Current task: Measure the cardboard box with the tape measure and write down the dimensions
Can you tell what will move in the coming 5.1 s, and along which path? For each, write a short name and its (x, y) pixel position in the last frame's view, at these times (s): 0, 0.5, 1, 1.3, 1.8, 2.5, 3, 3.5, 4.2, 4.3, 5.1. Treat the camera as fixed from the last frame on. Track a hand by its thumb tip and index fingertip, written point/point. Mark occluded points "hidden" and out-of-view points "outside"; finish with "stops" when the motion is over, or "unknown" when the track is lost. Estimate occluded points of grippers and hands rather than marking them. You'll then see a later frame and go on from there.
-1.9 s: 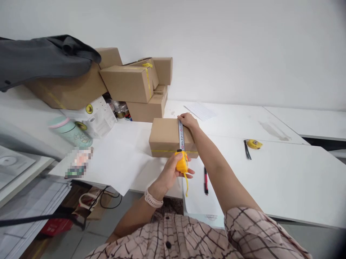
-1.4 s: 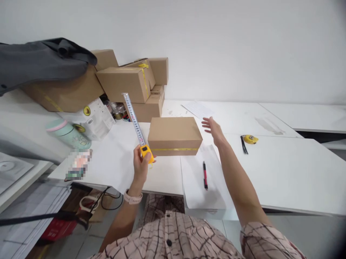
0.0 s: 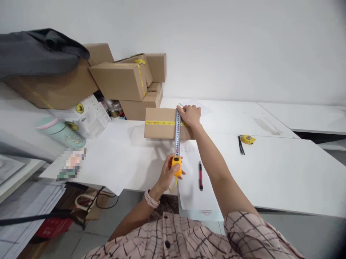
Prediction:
yellow tape measure with yellow strap: (176, 165) (175, 165) (162, 180) (176, 203) (180, 181) (159, 159) (163, 157) stops
red and black pen: (201, 176) (201, 176) (201, 176) (201, 176) (202, 169) (222, 150) (218, 149) (214, 146) stops
left hand: (180, 164)/(178, 157) (179, 164)/(176, 156) (163, 181)/(163, 167) (179, 215)/(182, 190) (186, 192)/(181, 164) (178, 158)/(177, 149) (206, 168)/(205, 160) (205, 164)/(204, 160) stops
right hand: (178, 105)/(181, 114) (180, 104)/(181, 112) (176, 130)/(176, 129) (223, 141)/(208, 143) (194, 170)/(196, 179) (215, 152)/(214, 149) (205, 145)/(207, 150) (205, 147)/(209, 150) stops

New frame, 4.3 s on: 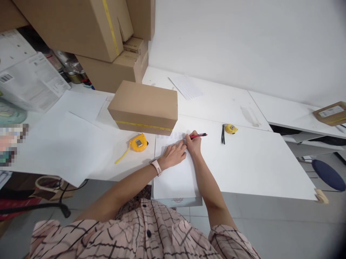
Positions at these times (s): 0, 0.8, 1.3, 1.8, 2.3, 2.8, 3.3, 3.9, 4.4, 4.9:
yellow tape measure with yellow strap: (139, 143) (139, 143) (139, 143) (139, 143) (139, 143) (139, 143) (136, 143) (150, 148) (110, 106) (99, 83)
red and black pen: (197, 136) (197, 136) (198, 136) (198, 136) (198, 136) (202, 138) (184, 165) stops
left hand: (185, 153)/(185, 149) (185, 153)/(185, 148) (184, 152)/(185, 148) (184, 152)/(185, 148) (185, 153)/(185, 148) (185, 152)/(185, 148) (153, 149)/(154, 142) (148, 152)/(151, 140) (105, 108)/(104, 97) (91, 75)/(82, 73)
right hand: (188, 135)/(191, 139) (188, 135)/(191, 139) (188, 135)/(192, 139) (189, 135)/(192, 139) (189, 135)/(193, 138) (192, 133)/(195, 138) (194, 160)/(188, 150) (166, 146)/(160, 145) (183, 100)/(186, 108) (173, 101)/(177, 103)

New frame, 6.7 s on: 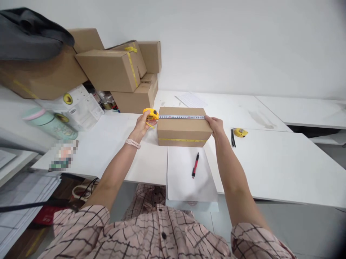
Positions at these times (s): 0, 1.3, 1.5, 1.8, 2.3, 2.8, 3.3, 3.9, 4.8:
cardboard box with yellow tape stripe: (183, 127) (178, 125) (178, 125) (178, 125) (183, 124) (183, 113) (179, 114) (178, 115) (170, 121)
yellow tape measure with yellow strap: (151, 115) (188, 144) (190, 146) (189, 144) (159, 138) (162, 119) (171, 143) (179, 153) (167, 170)
left hand: (151, 108)/(151, 113) (194, 137)/(192, 139) (194, 139)/(192, 142) (193, 138)/(190, 141) (163, 137)/(159, 133) (168, 117)/(162, 113) (173, 141)/(175, 138) (182, 153)/(180, 146) (169, 180)/(168, 163)
right hand: (205, 116)/(207, 121) (184, 104)/(185, 108) (183, 105)/(186, 111) (184, 101)/(186, 107) (213, 114)/(208, 115) (194, 97)/(197, 105) (194, 96)/(194, 104) (186, 96)/(193, 104) (186, 117)/(184, 121)

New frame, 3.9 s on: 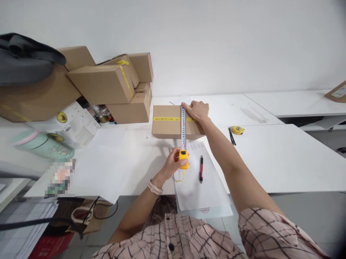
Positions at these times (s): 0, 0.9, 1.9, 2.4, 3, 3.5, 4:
cardboard box with yellow tape stripe: (177, 122) (170, 128) stops
yellow tape measure with yellow strap: (183, 159) (174, 179) (169, 158) (163, 154) (167, 156) stops
red and black pen: (201, 169) (201, 169) (201, 169) (211, 154) (216, 145) (211, 142) (210, 143)
left hand: (188, 160)/(184, 153) (179, 190)/(175, 172) (173, 164)/(169, 146) (179, 160)/(180, 149) (210, 173)/(207, 157) (211, 171)/(206, 157) unknown
right hand: (183, 103)/(190, 109) (186, 123)/(184, 127) (199, 162)/(200, 159) (212, 153)/(213, 149) (203, 141)/(205, 145) (201, 143)/(205, 146) (201, 144)/(205, 147)

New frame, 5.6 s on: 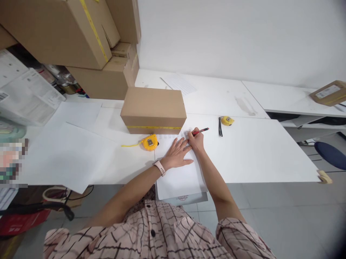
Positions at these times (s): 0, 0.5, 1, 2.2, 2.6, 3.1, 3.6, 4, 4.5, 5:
yellow tape measure with yellow strap: (150, 142) (150, 142) (150, 142) (155, 143) (159, 149) (104, 96) (107, 96) (106, 96) (106, 108) (153, 142)
red and black pen: (198, 132) (199, 133) (198, 132) (178, 157) stops
right hand: (189, 132)/(192, 136) (190, 132)/(193, 135) (190, 132)/(193, 135) (183, 149)/(178, 144) (176, 137)/(172, 135) (188, 94)/(192, 93) (179, 101)/(181, 103) (178, 101)/(180, 106) (184, 91)/(183, 98) (161, 84)/(159, 90)

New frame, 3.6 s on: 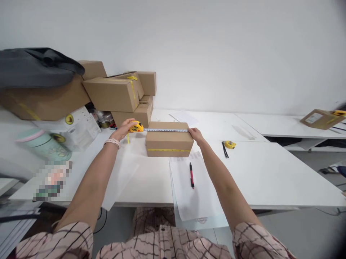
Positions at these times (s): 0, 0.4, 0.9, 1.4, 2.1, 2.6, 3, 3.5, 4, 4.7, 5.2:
yellow tape measure with yellow strap: (137, 127) (136, 127) (140, 134) (172, 158) (177, 155) (147, 150) (146, 137) (171, 168) (175, 173) (180, 192) (180, 192)
left hand: (138, 123)/(136, 120) (138, 122)/(137, 121) (144, 134)/(145, 130) (175, 150)/(177, 154) (177, 145)/(180, 151) (149, 145)/(148, 144) (147, 131)/(146, 132) (175, 163)/(174, 159) (180, 170)/(178, 166) (185, 203)/(183, 186) (184, 202)/(183, 186)
right hand: (188, 129)/(189, 131) (188, 129)/(189, 133) (191, 122)/(191, 127) (174, 118)/(173, 122) (171, 119)/(173, 124) unknown

